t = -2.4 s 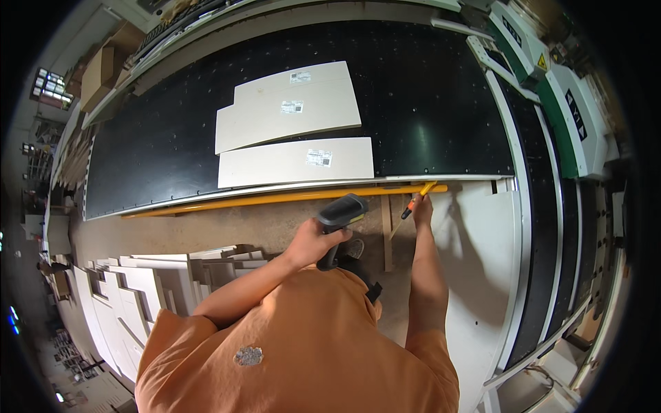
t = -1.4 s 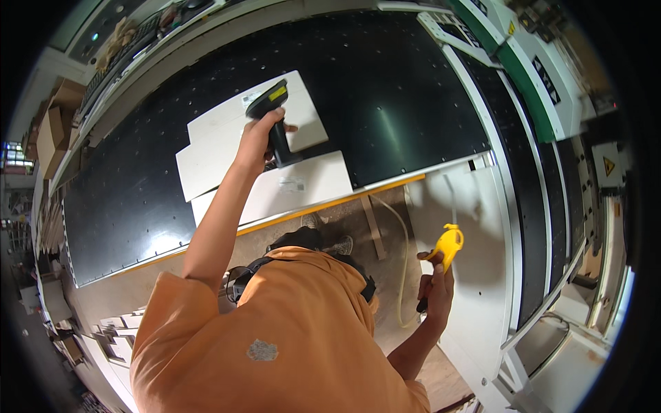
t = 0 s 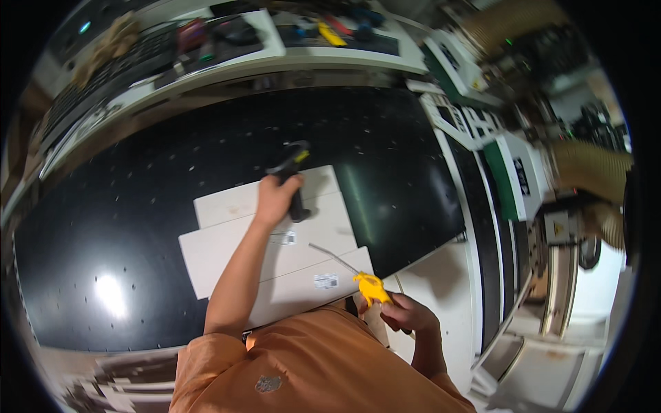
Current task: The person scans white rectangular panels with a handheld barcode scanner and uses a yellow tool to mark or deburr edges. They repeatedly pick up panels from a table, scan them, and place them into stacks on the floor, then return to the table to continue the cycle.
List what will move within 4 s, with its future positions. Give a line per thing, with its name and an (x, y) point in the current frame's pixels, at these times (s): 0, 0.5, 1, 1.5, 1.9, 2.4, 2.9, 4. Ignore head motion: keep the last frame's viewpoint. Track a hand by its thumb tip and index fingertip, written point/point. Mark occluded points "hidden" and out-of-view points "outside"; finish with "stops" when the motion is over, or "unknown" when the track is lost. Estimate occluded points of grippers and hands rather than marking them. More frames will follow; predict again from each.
black handheld barcode scanner: (291, 173) (282, 170) (280, 169) (276, 174) stops
yellow air blow gun: (372, 289) (427, 269) (463, 284) (389, 229) (416, 203) (397, 196) (414, 194) (434, 211)
left hand: (299, 179)/(298, 185) (292, 170)/(291, 171) (290, 168)/(287, 170) (286, 175)/(281, 178) stops
right hand: (381, 304)/(369, 307) (424, 279)/(412, 280) (463, 282)/(452, 277) (394, 237)/(380, 244) (410, 207)/(406, 217) (393, 205)/(397, 210) (411, 203)/(405, 216) (426, 213)/(418, 220)

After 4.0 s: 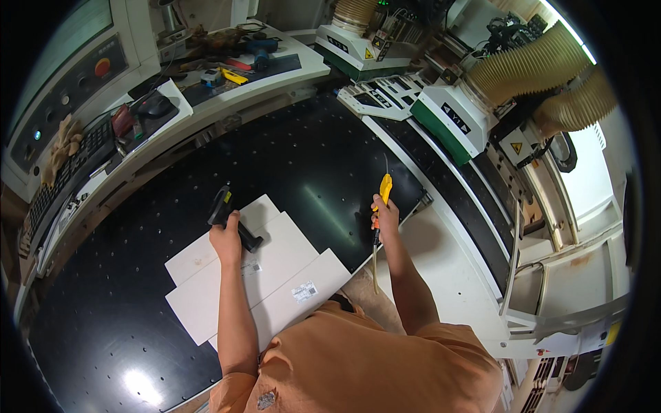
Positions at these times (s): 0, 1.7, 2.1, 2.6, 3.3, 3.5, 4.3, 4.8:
yellow air blow gun: (385, 189) (372, 191) (351, 230) (416, 211) (362, 188) (366, 188) stops
right hand: (377, 194)/(374, 204) (372, 198)/(363, 210) (366, 228)/(353, 240) (414, 213)/(400, 219) (361, 198)/(359, 208) (365, 196)/(361, 205) (368, 198)/(364, 210) (369, 198)/(364, 210)

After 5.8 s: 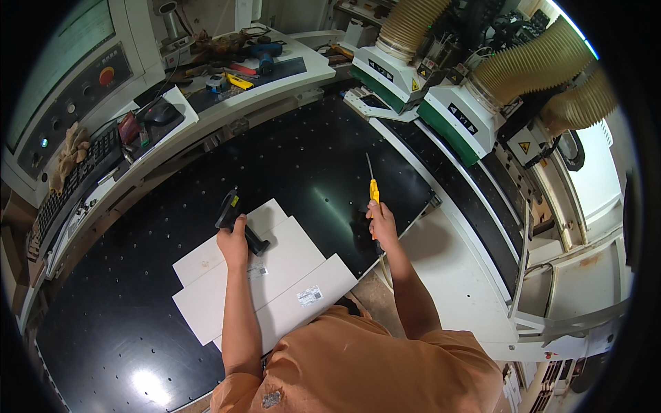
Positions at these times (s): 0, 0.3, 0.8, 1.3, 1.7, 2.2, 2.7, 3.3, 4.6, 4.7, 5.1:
black handheld barcode scanner: (233, 217) (234, 216) (235, 215) (236, 215) (235, 215) (235, 215) (234, 216) (234, 217) (235, 220) (236, 218) (227, 251)
yellow air blow gun: (374, 192) (371, 197) (378, 216) (344, 246) (363, 267) (397, 223) (422, 231) (418, 250) hidden hidden hidden
long white strip with drilled holes: hidden hidden hidden hidden hidden hidden (332, 93) (332, 93) (230, 159) (240, 169) (250, 218)
left hand: (242, 215)/(241, 221) (243, 215)/(241, 221) (244, 213)/(243, 221) (243, 212)/(244, 226) (243, 214)/(243, 223) (243, 214)/(243, 223) (242, 215)/(241, 223) (241, 214)/(241, 223) (245, 218)/(249, 217) (246, 218)/(248, 215) (235, 245)/(232, 244)
right hand: (373, 202)/(369, 211) (370, 206)/(364, 214) (379, 223)/(370, 233) (351, 257)/(341, 267) (372, 271)/(365, 283) (392, 232)/(386, 242) (414, 234)/(409, 241) (413, 245)/(403, 253) (253, 163)/(242, 153) (263, 175)/(251, 165) (268, 237)/(254, 228)

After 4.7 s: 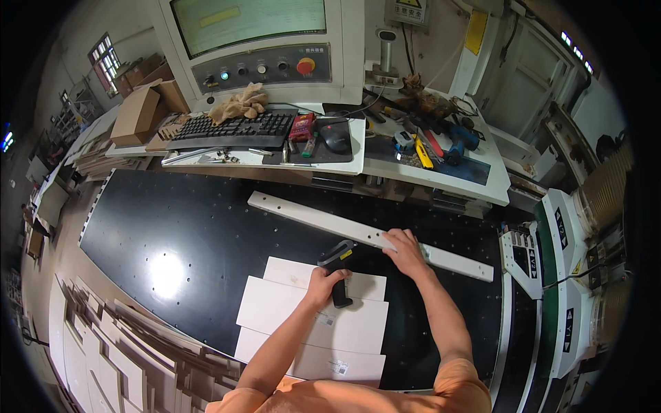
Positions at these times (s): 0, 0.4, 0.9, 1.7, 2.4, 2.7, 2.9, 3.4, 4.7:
black handheld barcode scanner: (338, 265) (308, 283) (288, 293) (273, 293) (271, 291) (256, 307) (219, 331) outside outside
long white strip with drilled holes: (372, 235) (339, 292) (306, 325) (355, 332) (355, 326) (338, 336) (293, 355) outside hidden
short narrow white panel: (325, 279) (325, 279) (358, 254) (474, 218) (487, 215) (484, 211) (484, 211) hidden hidden
left hand: (344, 273)/(349, 271) (317, 285)/(317, 282) (297, 298)/(298, 295) (276, 296)/(280, 298) (272, 294)/(278, 297) (254, 307)/(263, 311) (214, 331)/(230, 331) outside outside
right hand: (387, 250)/(385, 235) (345, 302)/(343, 285) (373, 268)/(368, 249) (447, 221)/(465, 218) (477, 226)/(479, 228) (479, 225)/(482, 225) (475, 235)/(483, 229) (365, 391)/(341, 366) outside

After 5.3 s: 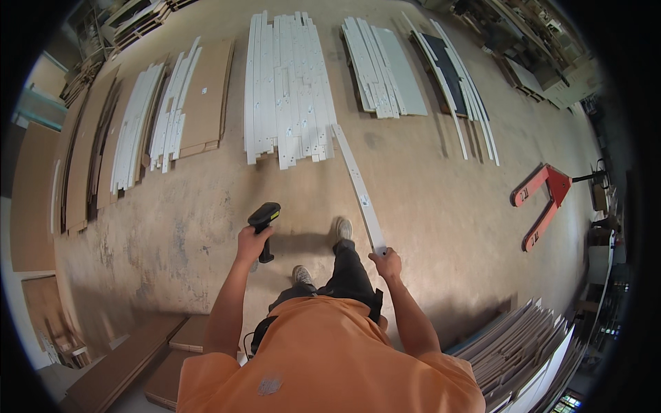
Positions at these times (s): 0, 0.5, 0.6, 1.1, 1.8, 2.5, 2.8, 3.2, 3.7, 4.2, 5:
black handheld barcode scanner: (264, 224) (262, 270) (262, 279) (262, 322) (294, 211) (332, 250) (386, 353) outside outside outside outside
long white strip with drilled holes: (360, 190) (340, 85) (335, 88) (330, 79) (329, 90) hidden hidden hidden hidden hidden hidden
left hand: (270, 232)/(263, 237) (266, 316)/(258, 320) (270, 322)/(263, 330) (274, 323)/(270, 336) (295, 222)/(285, 222) (327, 261)/(323, 248) (379, 359)/(378, 349) outside outside outside outside
right hand: (370, 255)/(383, 254) (340, 182)/(348, 178) (336, 182)/(343, 178) (331, 159)/(337, 155) (378, 233)/(381, 239) (347, 343)/(338, 344) (335, 392)/(332, 392) (277, 404)/(276, 404) (299, 408)/(297, 405) outside outside

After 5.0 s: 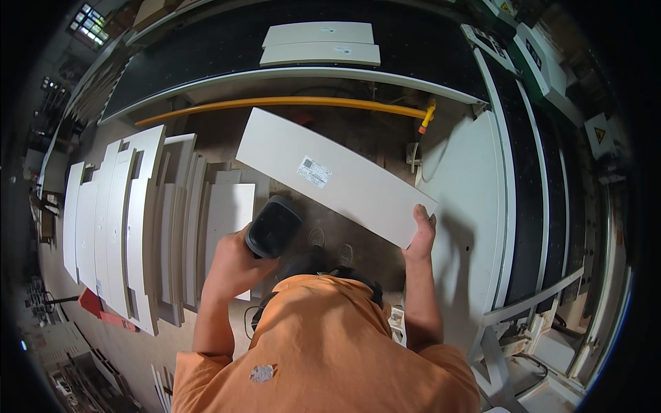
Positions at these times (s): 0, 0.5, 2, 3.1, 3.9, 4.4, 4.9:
black handheld barcode scanner: (273, 229) (285, 152) (277, 84) (335, 20) (338, 14) (339, 17) (338, 20)
yellow air blow gun: (428, 116) (428, 116) (426, 145) (402, 61) (385, 41) (406, 44) (411, 50)
white rectangular panel with label: (336, 181) (345, 136) (320, 76) (317, 67) stops
left hand: (273, 259)/(265, 243) (279, 177)/(270, 169) (281, 79)/(285, 86) (338, 19)/(338, 25) stops
right hand: (418, 206)/(411, 195) (420, 168)/(413, 161) (415, 148)/(423, 148) (408, 74)/(396, 84) (390, 44)/(391, 51) (406, 41)/(399, 56) (412, 48)/(406, 59)

